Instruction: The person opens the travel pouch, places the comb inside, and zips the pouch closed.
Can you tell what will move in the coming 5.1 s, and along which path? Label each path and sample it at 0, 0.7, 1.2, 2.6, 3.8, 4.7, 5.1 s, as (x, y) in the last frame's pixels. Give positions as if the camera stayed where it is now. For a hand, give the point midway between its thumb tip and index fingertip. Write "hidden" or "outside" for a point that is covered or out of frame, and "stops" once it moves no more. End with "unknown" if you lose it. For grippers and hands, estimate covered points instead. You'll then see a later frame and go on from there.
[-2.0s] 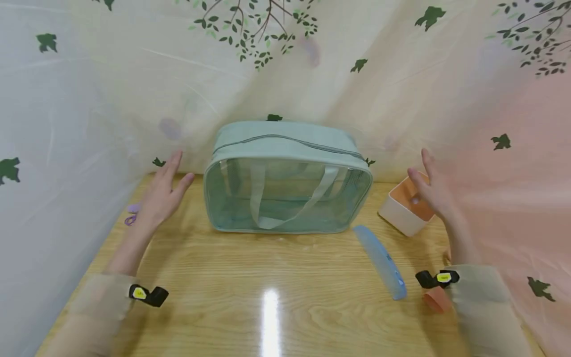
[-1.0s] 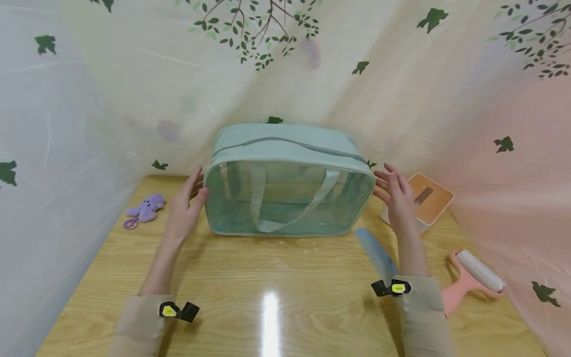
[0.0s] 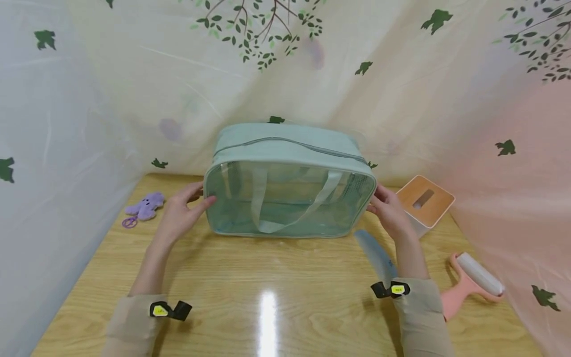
left hand: (214, 190) (215, 194) (216, 201) (215, 207) stops
right hand: (363, 187) (361, 190) (363, 190) (367, 188) (374, 174) (373, 157) (367, 150)

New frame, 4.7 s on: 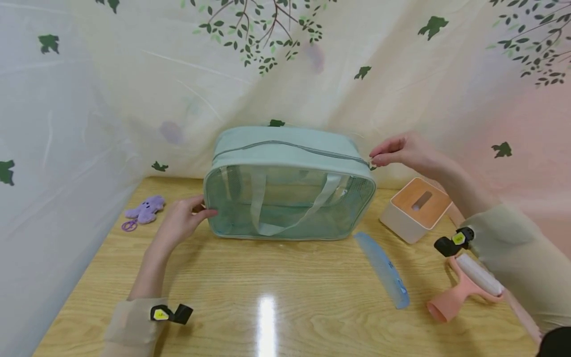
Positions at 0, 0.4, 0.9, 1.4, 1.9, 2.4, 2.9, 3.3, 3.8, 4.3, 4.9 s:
right hand: (372, 160) (367, 152) (356, 144) (344, 137) (338, 134) (321, 130) (304, 128) (292, 127) (274, 124) (256, 127) (231, 134)

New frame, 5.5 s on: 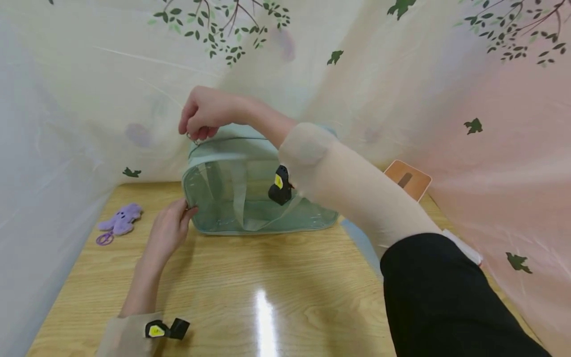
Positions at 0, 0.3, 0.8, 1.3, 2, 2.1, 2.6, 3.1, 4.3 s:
right hand: (186, 131) (187, 115) (249, 106) (332, 124) (377, 162) (374, 168) (357, 207) (361, 234) (368, 247)

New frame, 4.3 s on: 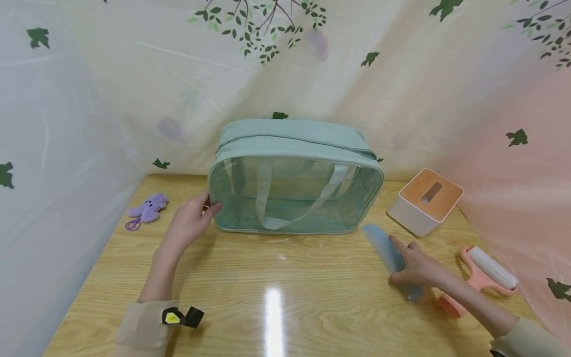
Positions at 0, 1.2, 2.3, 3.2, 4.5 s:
blue plastic comb: (393, 259) (404, 225) (429, 156) (373, 119) (331, 123)
right hand: (391, 257) (412, 224) (440, 155) (390, 117) (346, 117)

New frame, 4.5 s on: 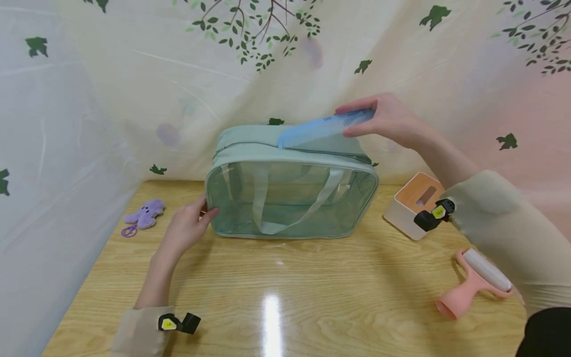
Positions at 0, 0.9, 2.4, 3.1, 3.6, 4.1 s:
blue plastic comb: (326, 128) (308, 135) (308, 154) (296, 198) stops
right hand: (340, 122) (317, 127) (304, 141) (308, 135) (303, 129) (275, 113)

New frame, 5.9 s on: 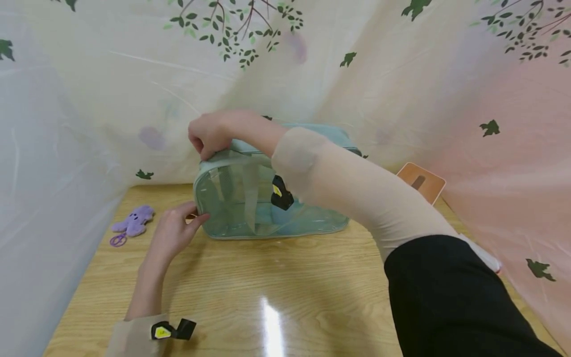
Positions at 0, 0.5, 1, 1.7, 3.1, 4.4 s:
right hand: (209, 155) (208, 155) (209, 154) (207, 150) (226, 135) (258, 129)

